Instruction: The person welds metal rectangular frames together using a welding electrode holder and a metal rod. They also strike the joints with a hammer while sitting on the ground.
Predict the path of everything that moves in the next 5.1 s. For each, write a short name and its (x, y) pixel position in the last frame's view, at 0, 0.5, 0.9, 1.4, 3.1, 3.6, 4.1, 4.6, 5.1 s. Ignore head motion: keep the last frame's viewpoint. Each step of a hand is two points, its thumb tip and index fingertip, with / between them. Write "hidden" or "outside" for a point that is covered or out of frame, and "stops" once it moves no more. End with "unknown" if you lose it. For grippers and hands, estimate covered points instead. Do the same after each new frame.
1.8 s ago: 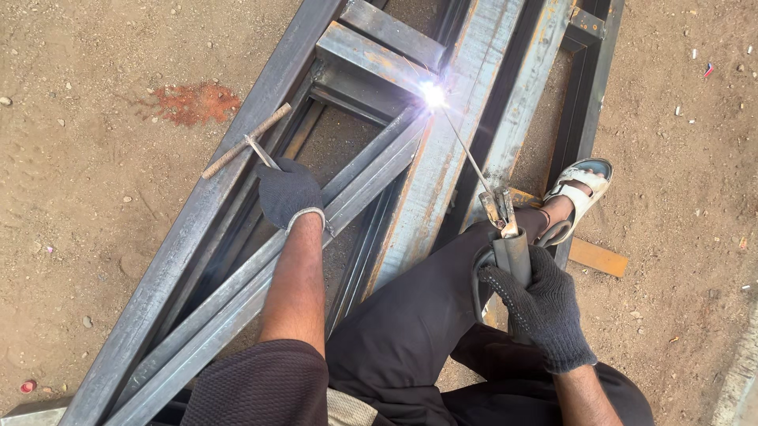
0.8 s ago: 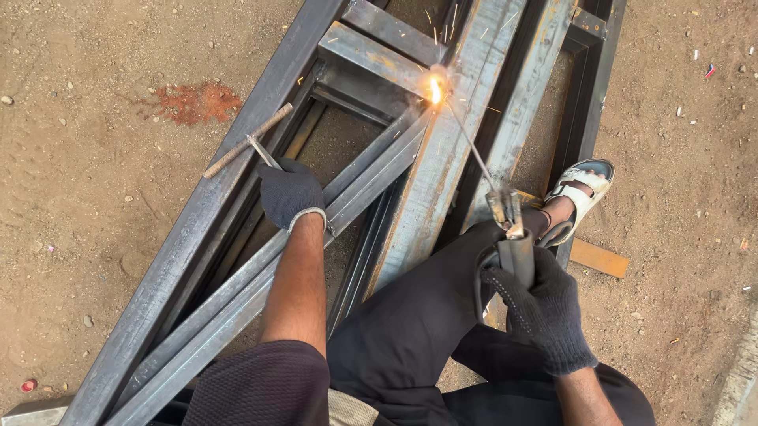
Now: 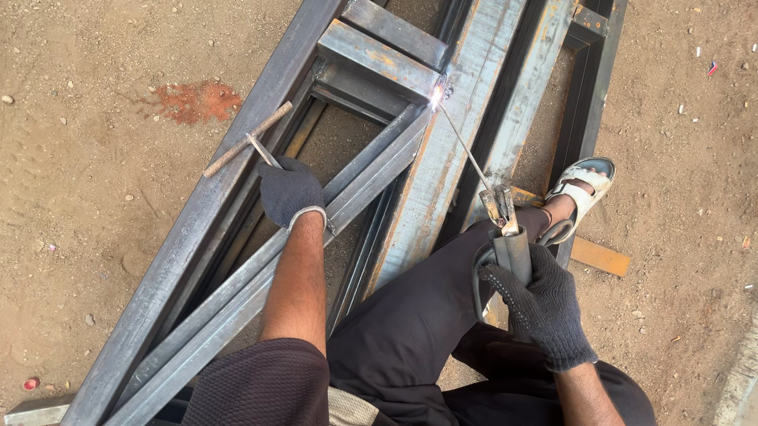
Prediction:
welding electrode holder: (510, 250) (512, 249) (515, 247) (533, 249) outside (721, 118) (735, 109) (650, 134) (617, 78)
thin metal filler rod: (264, 155) (265, 153) (266, 151) (262, 148) hidden hidden (245, 81) (241, 120) (187, 81)
right hand: (488, 272)/(505, 265) (488, 271)/(506, 261) (492, 269)/(509, 259) (507, 272)/(523, 257) outside outside/(739, 113) (735, 76)/(715, 100) (624, 116)/(634, 127) (583, 109)/(637, 67)

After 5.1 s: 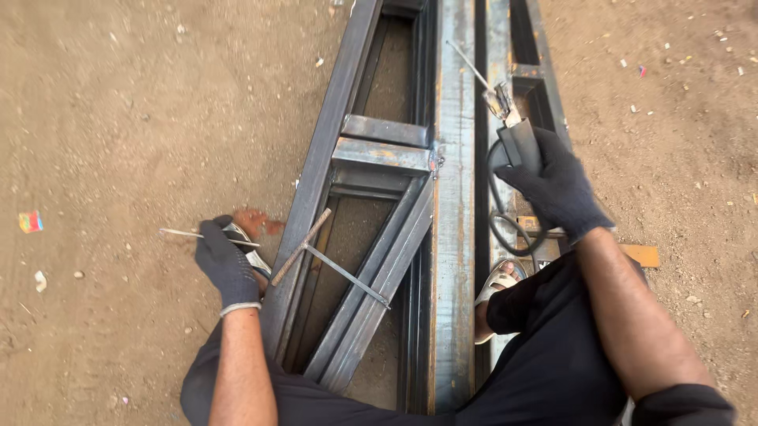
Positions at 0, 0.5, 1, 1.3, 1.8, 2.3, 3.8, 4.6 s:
welding electrode holder: (519, 142) (728, 97) (476, 67) (460, 56) (450, 60) stops
T-shaped metal hammer: (329, 263) (329, 263) (329, 263) (329, 263) (329, 263) (329, 263) (329, 263) (357, 192)
thin metal filler rod: (210, 237) (218, 214) (223, 210) (222, 212) (228, 210) (233, 211) (261, 178) (302, 188)
left hand: (204, 222)/(229, 219) (211, 201)/(238, 200) (219, 197)/(240, 201) (219, 197)/(243, 201) (221, 188)/(247, 193) (226, 192)/(252, 199) (266, 190)/(275, 195) (302, 196)/(300, 201)
right hand: (504, 171)/(528, 133) (663, 106)/(715, 75) (471, 92)/(485, 80) (457, 81)/(470, 65) (449, 81)/(463, 71) (445, 80)/(462, 56) (378, 266)/(381, 239) (373, 217)/(385, 222)

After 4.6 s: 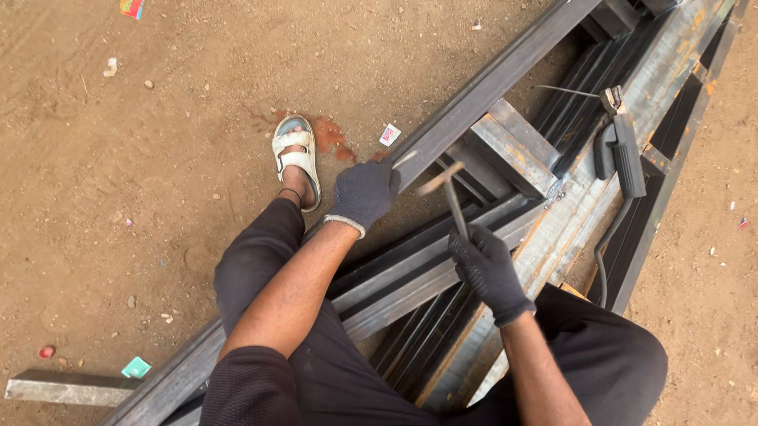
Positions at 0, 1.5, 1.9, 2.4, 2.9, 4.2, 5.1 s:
T-shaped metal hammer: (455, 204) (458, 186) (493, 187) (461, 183) (464, 190) (459, 190) (522, 220)
left hand: (396, 172)/(386, 173) (390, 176)/(390, 174) (391, 179)/(391, 179) (389, 176)/(390, 175) (391, 180)/(389, 178) (382, 177)/(382, 171) (375, 174)/(366, 166)
right hand: (455, 234)/(457, 244) (460, 208)/(461, 226) (478, 222)/(471, 228) (461, 214)/(467, 227) (460, 217)/(468, 234) (440, 220)/(460, 219) (512, 260)/(509, 275)

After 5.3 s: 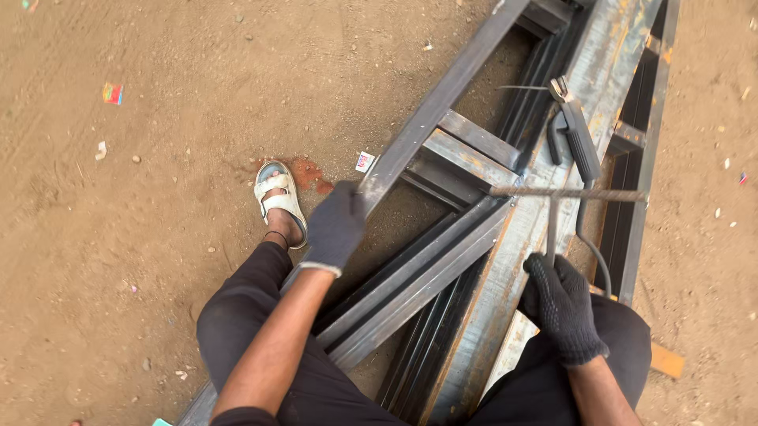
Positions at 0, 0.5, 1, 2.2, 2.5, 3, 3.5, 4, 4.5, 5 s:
T-shaped metal hammer: (553, 219) (579, 208) (563, 227) (626, 230) (613, 223) (613, 229) (599, 215) (591, 218) (588, 217) (571, 229)
thin metal filler rod: (366, 179) (415, 140) (413, 167) (411, 153) (408, 148) (374, 76) (406, 143) (407, 150) (398, 144) (400, 142)
left hand: (358, 193)/(353, 191) (406, 145)/(401, 144) (405, 170)/(397, 171) (401, 163)/(396, 163) (397, 161)/(391, 161) (344, 85)/(344, 85) (392, 153)/(384, 152) (393, 159)/(387, 161) (379, 144)/(377, 146) (381, 150)/(377, 146)
right hand: (527, 265)/(531, 261) (544, 252)/(532, 264) (534, 272)/(519, 286) (571, 263)/(552, 277) (563, 259)/(544, 273) (562, 273)/(546, 283) (555, 261)/(536, 271) (548, 262)/(532, 272) (546, 263)/(529, 273) (539, 276)/(525, 294)

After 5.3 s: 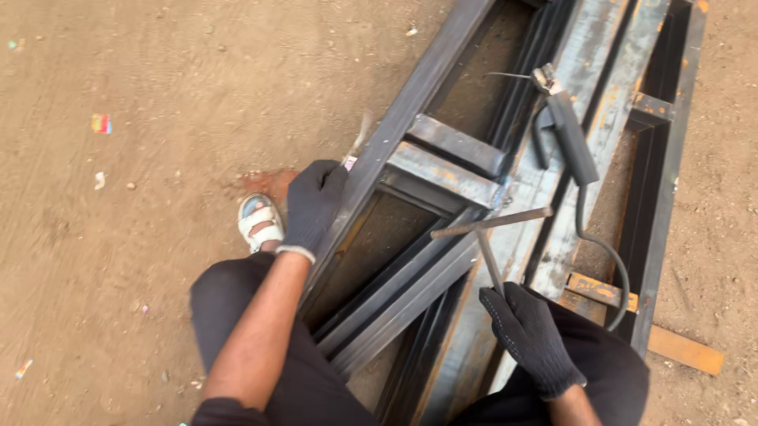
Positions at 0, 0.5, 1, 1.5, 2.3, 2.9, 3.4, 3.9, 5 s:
welding electrode holder: (567, 130) (567, 130) (567, 130) (558, 129) (695, 147) (629, 220) (609, 217) (605, 218) (523, 325)
T-shaped metal hammer: (488, 252) (372, 268) (352, 270) stops
thin metal filler rod: (356, 142) (320, 103) (344, 125) (354, 140) (352, 130) (385, 170) (389, 180) (392, 175) (395, 172)
left hand: (341, 170)/(340, 169) (315, 136)/(318, 135) (330, 154)/(333, 155) (350, 168)/(358, 162) (340, 134)/(343, 127) (369, 183)/(368, 182) (383, 190)/(381, 190) stops
right hand: (485, 297)/(490, 306) (396, 293)/(413, 294) (379, 290)/(401, 282) (566, 140)/(614, 125) (668, 180)/(684, 182) (595, 254)/(627, 246) (576, 258)/(617, 246) (573, 259)/(613, 245) (525, 372)/(564, 333)

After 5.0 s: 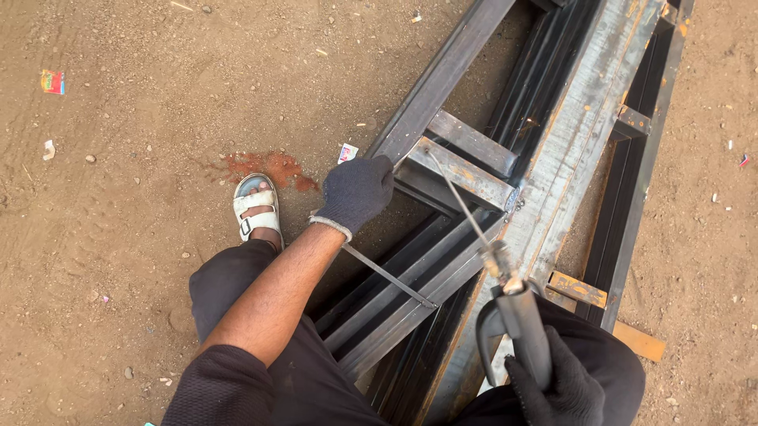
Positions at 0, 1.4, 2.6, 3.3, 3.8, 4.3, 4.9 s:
welding electrode holder: (521, 322) (528, 300) (527, 301) (530, 302) (528, 316) stops
right hand: (513, 363)/(551, 329) (515, 336)/(549, 303) (515, 339)/(552, 303) (518, 340)/(555, 307) (519, 359)/(555, 320) stops

